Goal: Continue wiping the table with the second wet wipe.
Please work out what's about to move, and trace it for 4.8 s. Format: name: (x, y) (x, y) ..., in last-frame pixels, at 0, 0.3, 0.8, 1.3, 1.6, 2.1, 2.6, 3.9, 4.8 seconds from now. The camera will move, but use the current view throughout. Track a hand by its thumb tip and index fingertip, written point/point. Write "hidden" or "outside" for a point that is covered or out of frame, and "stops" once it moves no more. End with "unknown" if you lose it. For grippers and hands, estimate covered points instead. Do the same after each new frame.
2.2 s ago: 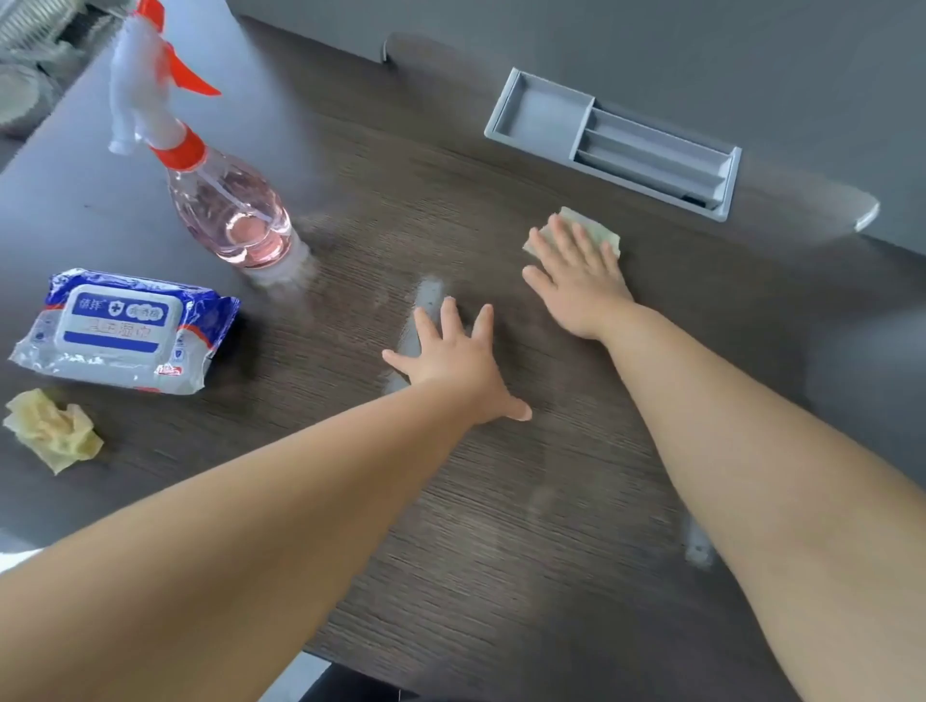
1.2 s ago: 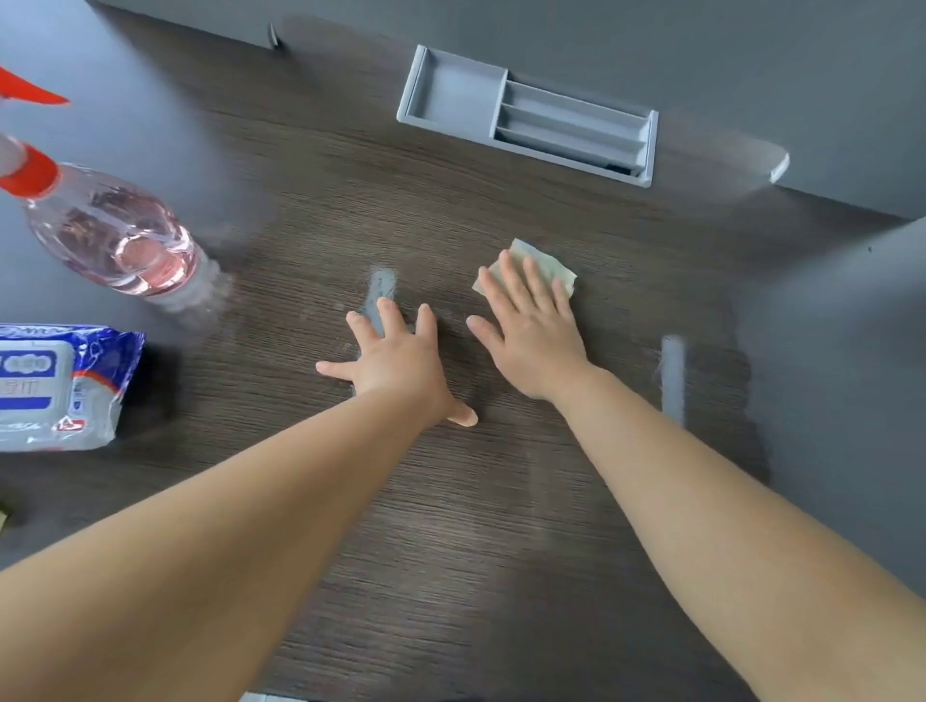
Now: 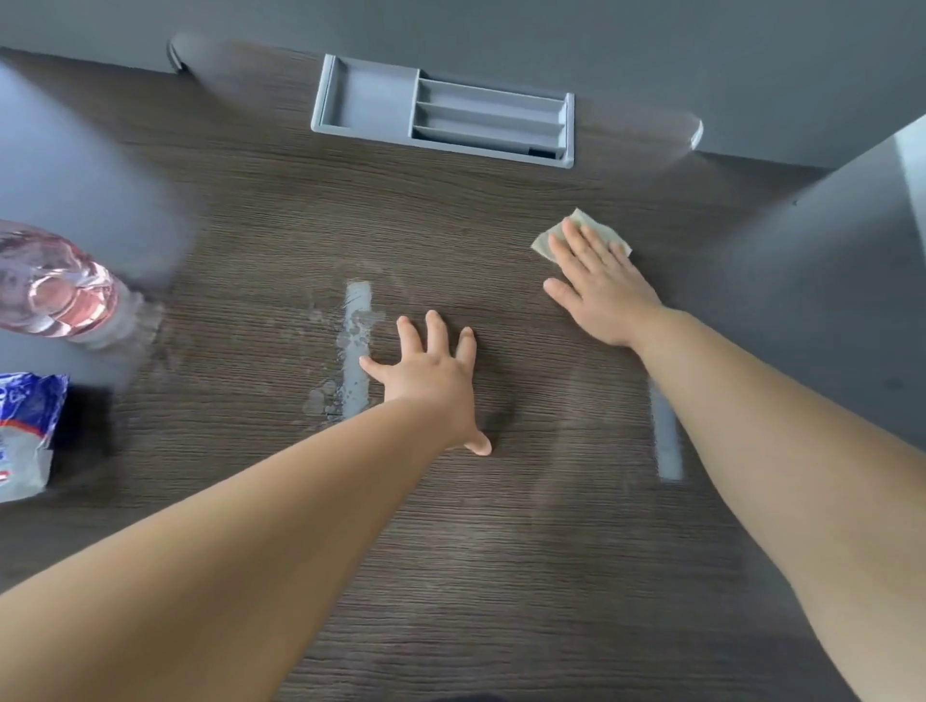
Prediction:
folded pale wet wipe: (584, 234) (584, 216) (664, 238) (642, 322) (653, 389) (738, 515) (686, 614) (488, 527) (319, 457)
left hand: (492, 447)/(465, 321) (493, 446)/(466, 322) (492, 448)/(466, 323) (490, 453)/(468, 327) (485, 447)/(482, 356) (533, 567)/(546, 481) (509, 628)/(512, 545) (297, 681)/(288, 556) (216, 576)/(149, 483)
right hand: (550, 275)/(558, 229) (537, 243)/(554, 205) (604, 240)/(637, 214) (599, 348)/(621, 303) (603, 425)/(628, 374) (660, 512)/(708, 475) (625, 645)/(658, 578) (409, 563)/(452, 496) (287, 546)/(282, 467)

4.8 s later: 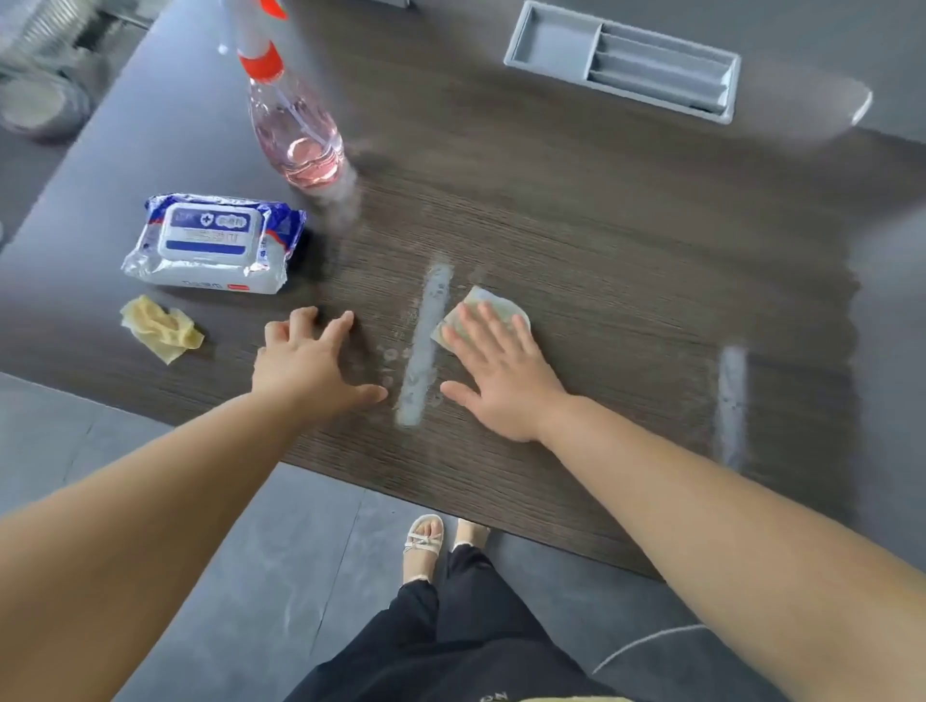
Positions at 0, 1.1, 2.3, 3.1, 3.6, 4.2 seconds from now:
folded pale wet wipe: (483, 313) (484, 185) (433, 104) (342, 283) (363, 360) (427, 418)
left hand: (387, 388)/(347, 309) (424, 352)/(356, 270) (420, 355)/(356, 274) (271, 378)/(267, 340) (233, 409)/(252, 380) (323, 453)/(334, 407)
right hand: (447, 376)/(449, 318) (444, 233)/(458, 185) (410, 144)/(406, 112) (333, 333)/(316, 294) (339, 418)/(340, 363) (360, 462)/(406, 404)

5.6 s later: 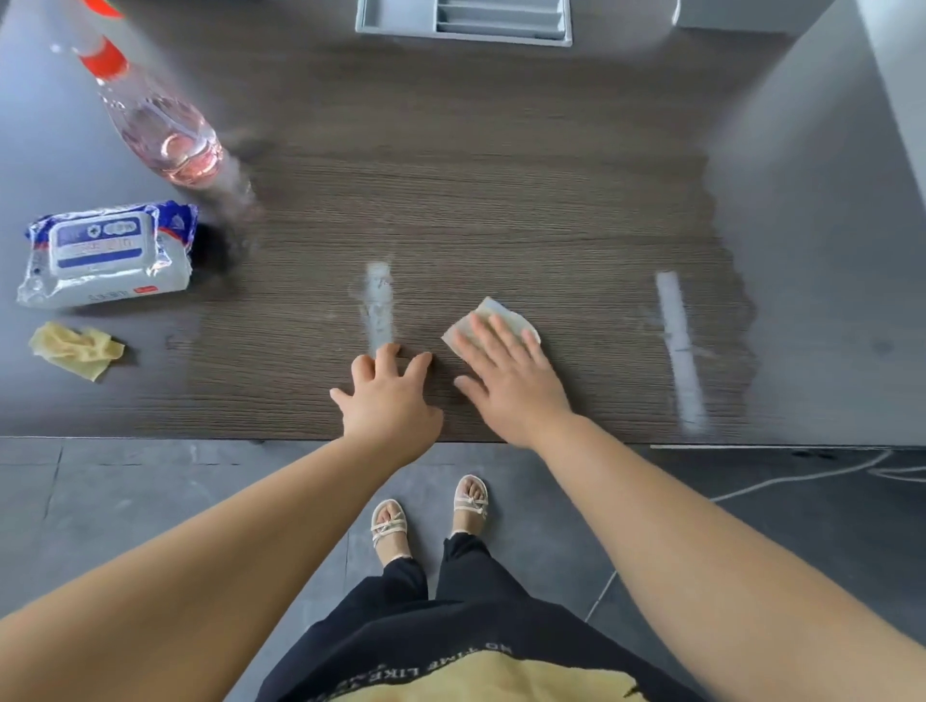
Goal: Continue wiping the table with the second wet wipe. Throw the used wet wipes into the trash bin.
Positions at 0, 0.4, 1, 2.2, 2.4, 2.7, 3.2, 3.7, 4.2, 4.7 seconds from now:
folded pale wet wipe: (491, 324) (602, 353) (639, 383) (378, 379) (388, 378) (373, 397) (238, 407) (267, 331) (263, 200) (325, 332)
left hand: (433, 403)/(426, 350) (501, 401)/(484, 335) (520, 407)/(516, 348) (296, 429)/(281, 383) (284, 420)/(269, 376) (270, 429)/(259, 392) (166, 437)/(167, 403) (188, 407)/(187, 375) (239, 347)/(239, 325) (149, 376)/(157, 357)
right hand: (458, 374)/(460, 321) (566, 391)/(573, 346) (575, 409)/(606, 368) (376, 361)/(367, 356) (415, 359)/(394, 351) (348, 452)/(380, 392) (230, 472)/(237, 401) (252, 385)/(273, 323) (256, 240)/(265, 192) (328, 341)/(326, 340)

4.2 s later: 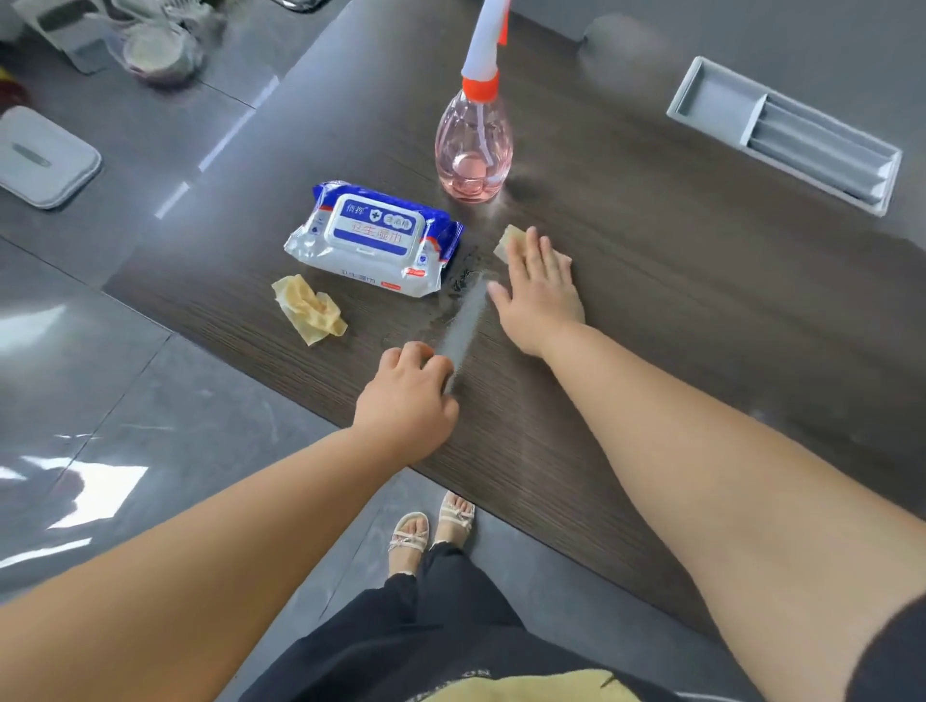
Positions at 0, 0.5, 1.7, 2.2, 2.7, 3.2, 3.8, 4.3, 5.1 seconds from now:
folded pale wet wipe: (518, 246) (524, 402) (372, 306) (294, 389) (283, 304) (273, 312) (114, 150) (234, 176) hidden
crumpled yellowish wet wipe: (308, 308) (308, 308) (238, 342) (217, 342) (284, 338) (274, 322) (122, 161) (239, 185) hidden
left hand: (449, 384)/(449, 356) (364, 374)/(371, 354) (217, 332)/(235, 335) (193, 333)/(212, 330) (273, 320)/(262, 315) (273, 290)/(280, 304) (116, 151)/(114, 146) (239, 183)/(217, 175) (219, 117)/(228, 123)
right hand: (494, 280)/(520, 237) (526, 415)/(516, 406) (381, 305)/(383, 294) (297, 381)/(297, 383) (283, 298)/(263, 305) (256, 299)/(266, 282) (221, 137)/(228, 133) (255, 152)/(255, 142) (250, 153)/(253, 139)

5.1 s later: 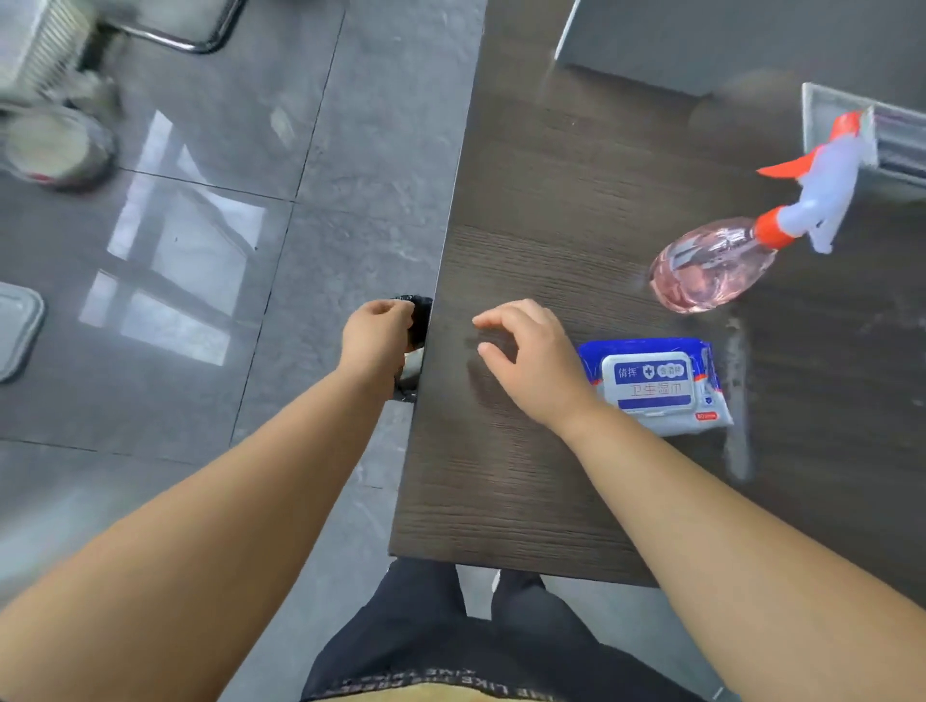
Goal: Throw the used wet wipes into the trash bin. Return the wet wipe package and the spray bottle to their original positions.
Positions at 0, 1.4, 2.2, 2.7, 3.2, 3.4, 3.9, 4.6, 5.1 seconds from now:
blue and white wet wipe package: (654, 386) (661, 357) outside outside outside outside outside outside outside
pink spray bottle with orange trigger: (735, 252) (748, 262) outside outside outside outside outside outside outside
left hand: (407, 304)/(413, 305) (645, 332)/(635, 326) outside outside outside outside outside outside outside
right hand: (484, 345)/(474, 325) (747, 230)/(764, 176) outside outside outside outside outside outside outside

